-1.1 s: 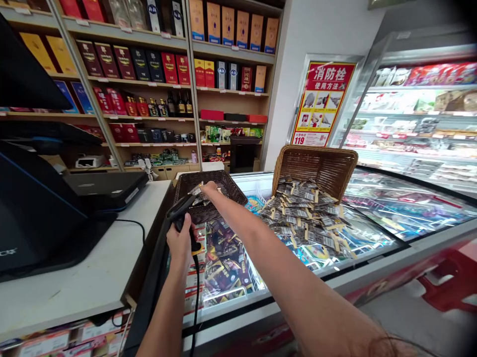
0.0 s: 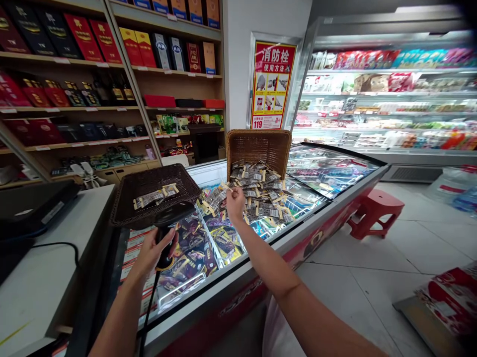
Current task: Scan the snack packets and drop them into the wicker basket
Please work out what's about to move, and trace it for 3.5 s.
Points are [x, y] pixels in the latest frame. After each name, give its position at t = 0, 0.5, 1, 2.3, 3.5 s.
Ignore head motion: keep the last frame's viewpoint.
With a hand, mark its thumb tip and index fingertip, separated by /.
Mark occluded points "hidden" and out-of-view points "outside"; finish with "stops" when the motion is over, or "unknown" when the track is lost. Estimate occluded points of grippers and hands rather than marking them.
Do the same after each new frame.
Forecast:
black and yellow barcode scanner: [170, 226] [174, 229] [174, 226] [154, 233] [115, 229]
gold-edged snack packet: [219, 195] [214, 201] [219, 194] [273, 172] hidden
left hand: [178, 230]/[174, 237] [184, 231]/[178, 241] [181, 231]/[175, 239] [166, 225]/[160, 230] [126, 221]/[128, 228]
right hand: [228, 189]/[229, 192] [221, 191]/[225, 194] [224, 189]/[227, 193] [277, 172]/[275, 172] [166, 190]/[174, 177]

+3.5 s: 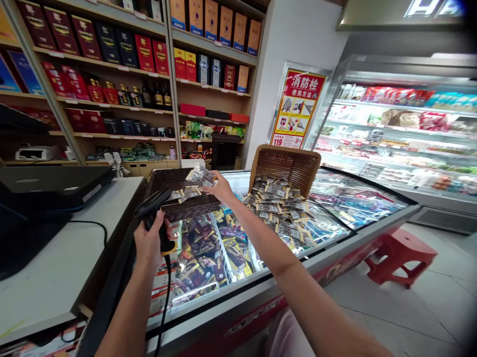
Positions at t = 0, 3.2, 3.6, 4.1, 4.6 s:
black and yellow barcode scanner: [155, 215] [130, 221] [132, 219] [146, 213] [212, 228]
gold-edged snack packet: hidden [170, 197] [169, 196] [229, 204] [238, 204]
left hand: [167, 210]/[163, 217] [142, 212]/[139, 224] [146, 213]/[143, 224] [160, 209]/[156, 215] [219, 235]/[209, 244]
right hand: [198, 188]/[205, 177] [178, 197]/[181, 190] [168, 203]/[174, 194] [234, 191]/[235, 196] [247, 192]/[247, 196]

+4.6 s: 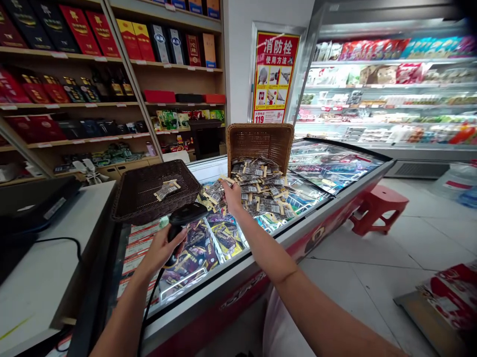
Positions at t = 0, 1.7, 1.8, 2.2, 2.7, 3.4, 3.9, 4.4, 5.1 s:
black and yellow barcode scanner: [183, 224] hidden [123, 220] [108, 225] [104, 227] [176, 224] [178, 223] [155, 220] [116, 226]
gold-edged snack packet: [214, 193] [268, 159] hidden hidden hidden hidden hidden hidden hidden
gold-edged snack packet: [166, 189] [166, 189] [166, 189] [166, 189] [161, 188] [218, 194] [218, 191] [219, 194] hidden
right hand: [221, 179]/[223, 183] [260, 158]/[265, 155] [255, 158]/[263, 153] [178, 183]/[180, 179] [161, 185]/[166, 180] [225, 180]/[223, 185] [224, 181]/[223, 186] [219, 197]/[217, 193] unknown

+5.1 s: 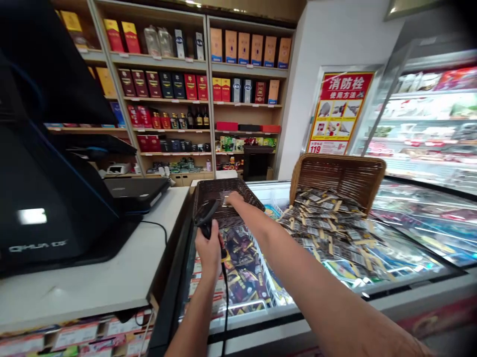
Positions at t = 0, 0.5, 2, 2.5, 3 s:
black and yellow barcode scanner: [207, 220] [211, 219] [295, 249] [242, 187] [236, 200]
left hand: [216, 218]/[213, 229] [219, 217]/[215, 228] [301, 274]/[277, 268] [244, 195]/[232, 190] [239, 205]/[235, 199]

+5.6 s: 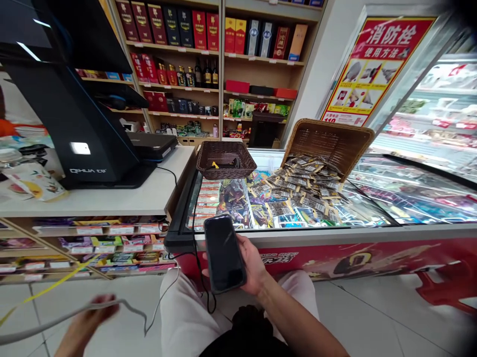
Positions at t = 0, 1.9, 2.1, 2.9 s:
black smartphone: [224, 253] [250, 229] [251, 216] [240, 173]
right hand: [231, 233]/[211, 238] [258, 221]/[248, 217] [261, 209]/[259, 207] [248, 162]/[243, 162]

